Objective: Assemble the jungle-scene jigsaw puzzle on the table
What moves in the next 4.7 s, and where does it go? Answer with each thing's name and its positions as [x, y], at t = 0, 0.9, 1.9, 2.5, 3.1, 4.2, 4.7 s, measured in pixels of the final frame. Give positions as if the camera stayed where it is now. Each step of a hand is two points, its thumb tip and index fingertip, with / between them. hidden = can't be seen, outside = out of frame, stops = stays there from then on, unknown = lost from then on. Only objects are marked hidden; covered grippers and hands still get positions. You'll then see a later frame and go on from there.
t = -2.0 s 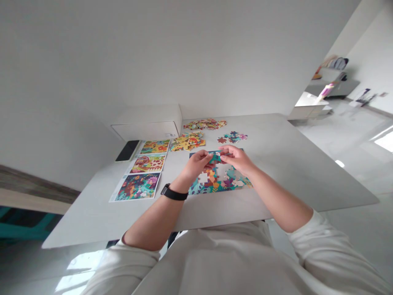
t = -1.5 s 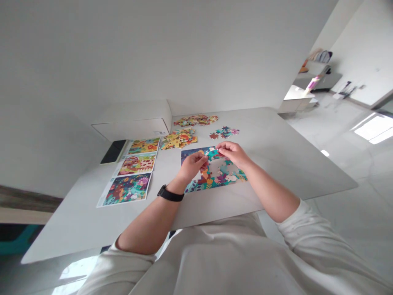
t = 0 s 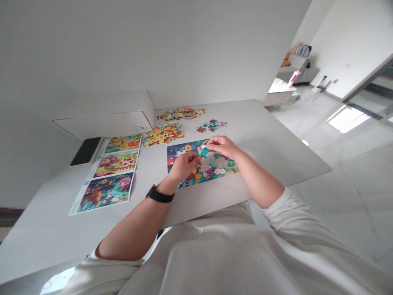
teal and white puzzle piece: [204, 151] [203, 157] [201, 162] [202, 166] stops
left hand: [202, 158]/[200, 162] [198, 155]/[196, 157] [198, 163]/[197, 159] [199, 169]/[198, 164] [201, 169]/[204, 164] [202, 170]/[204, 174] [198, 161]/[202, 162]
right hand: [205, 147]/[209, 149] [206, 157]/[204, 156] [206, 164]/[203, 160] [207, 164]/[204, 162] [210, 158]/[208, 158] [208, 159]/[207, 160] [213, 147]/[210, 146]

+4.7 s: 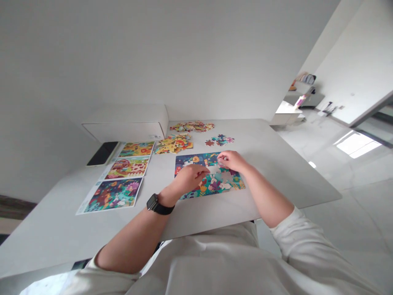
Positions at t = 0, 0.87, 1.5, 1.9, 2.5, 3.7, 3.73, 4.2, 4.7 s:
pink flower puzzle piece: [230, 139] [231, 140] [233, 139] [214, 162] [212, 164] [219, 160] [219, 159] [227, 160] [228, 161]
left hand: [205, 173]/[209, 175] [196, 161]/[197, 159] [198, 157]/[196, 157] [203, 162]/[200, 160] [208, 166]/[202, 170] [209, 166]/[204, 171] [209, 165]/[203, 170] [203, 159]/[200, 172] [206, 161]/[204, 169]
right hand: [220, 160]/[217, 160] [231, 145]/[233, 142] [232, 137]/[235, 136] [212, 159]/[213, 156] [214, 157]/[213, 157] [219, 158]/[220, 159] [220, 157]/[221, 158] [226, 156]/[228, 156] [228, 155]/[230, 155]

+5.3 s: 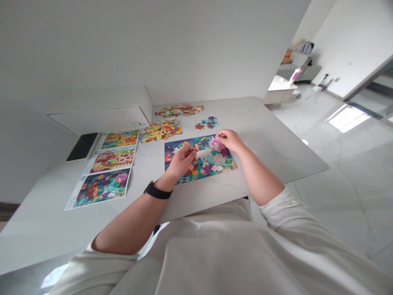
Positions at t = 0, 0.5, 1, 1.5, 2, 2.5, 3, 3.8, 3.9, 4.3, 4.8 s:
dark blue puzzle piece: [212, 119] [212, 119] [212, 119] [212, 119] [212, 119] [212, 119] [212, 119] [210, 117] [210, 117] [204, 122] [194, 146]
left hand: [199, 152]/[196, 152] [199, 152]/[199, 150] [211, 155]/[213, 146] [212, 158]/[213, 148] [214, 156]/[214, 149] [214, 155]/[214, 149] [192, 137]/[194, 133] [178, 125]/[178, 110] [178, 124]/[178, 110] [182, 129]/[180, 127] [185, 146]/[181, 153]
right hand: [217, 138]/[216, 138] [215, 140]/[212, 140] [213, 141]/[212, 140] [214, 142]/[211, 140] [222, 138]/[217, 138] [216, 142]/[217, 139] [220, 126]/[221, 127] [213, 123]/[214, 120] [214, 121]/[214, 118] [206, 122]/[208, 119] [196, 145]/[200, 142]

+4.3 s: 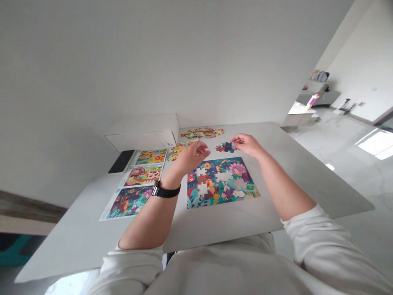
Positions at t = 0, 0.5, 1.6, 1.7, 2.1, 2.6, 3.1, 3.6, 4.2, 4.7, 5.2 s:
dark blue puzzle piece: [228, 147] [219, 169] [218, 170] [218, 169] [220, 169] [217, 178] [223, 168] [222, 169] [219, 175] stops
left hand: [209, 152]/[207, 151] [211, 169]/[205, 174] [213, 171]/[206, 177] [213, 171]/[206, 177] [213, 171]/[206, 176] [216, 176]/[210, 180] [215, 175]/[210, 178] [213, 176]/[211, 176] [211, 180]/[213, 176] [217, 189]/[219, 181] [217, 190]/[220, 181]
right hand: [229, 146]/[231, 143] [221, 168]/[223, 165] [221, 164]/[221, 168] [222, 162]/[222, 166] [224, 161]/[223, 164] [220, 178]/[219, 176] [227, 171]/[225, 165] [226, 171]/[223, 168] [223, 176]/[220, 172] stops

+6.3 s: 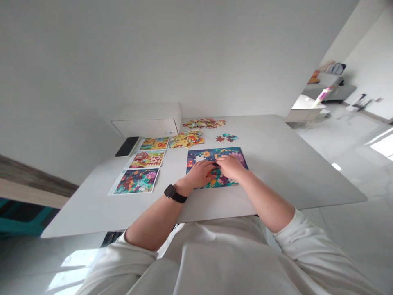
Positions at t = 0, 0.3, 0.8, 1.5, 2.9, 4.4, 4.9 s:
navy and brown puzzle piece: [228, 137] [228, 137] [228, 137] [231, 136] [209, 157] [197, 154] [198, 158]
left hand: [215, 176]/[217, 169] [215, 176]/[217, 169] [215, 172]/[217, 165] [212, 169]/[216, 163] [209, 157]/[203, 161] [196, 153]/[194, 156] [197, 157]/[196, 159]
right hand: [221, 167]/[214, 164] [219, 166]/[216, 167] [239, 142]/[237, 139] [232, 140]/[232, 137] [212, 160]/[213, 159] [214, 157]/[214, 151] [215, 160]/[212, 157]

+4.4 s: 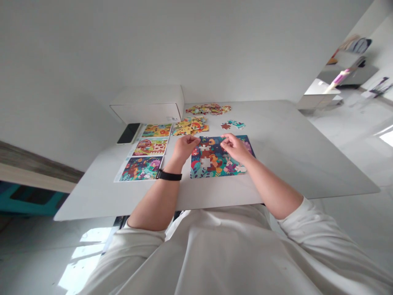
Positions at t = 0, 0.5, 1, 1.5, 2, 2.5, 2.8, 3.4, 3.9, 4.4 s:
navy and brown puzzle piece: [202, 141] [203, 146] [203, 148] stops
left hand: [200, 140]/[198, 144] [201, 145]/[200, 147] [200, 146]/[199, 147] [200, 147]/[200, 146] [196, 150]/[205, 148] [195, 152]/[203, 150] [195, 155]/[204, 153] [199, 155]/[204, 150] [197, 147]/[201, 140] [201, 147]/[204, 140]
right hand: [220, 144]/[219, 138] [220, 148]/[217, 145] [219, 149]/[215, 149] [211, 155]/[205, 151] [211, 157]/[205, 151] [211, 154]/[204, 151] [210, 154]/[205, 151] [234, 134]/[233, 133] [244, 126]/[246, 123] [241, 129]/[243, 124]

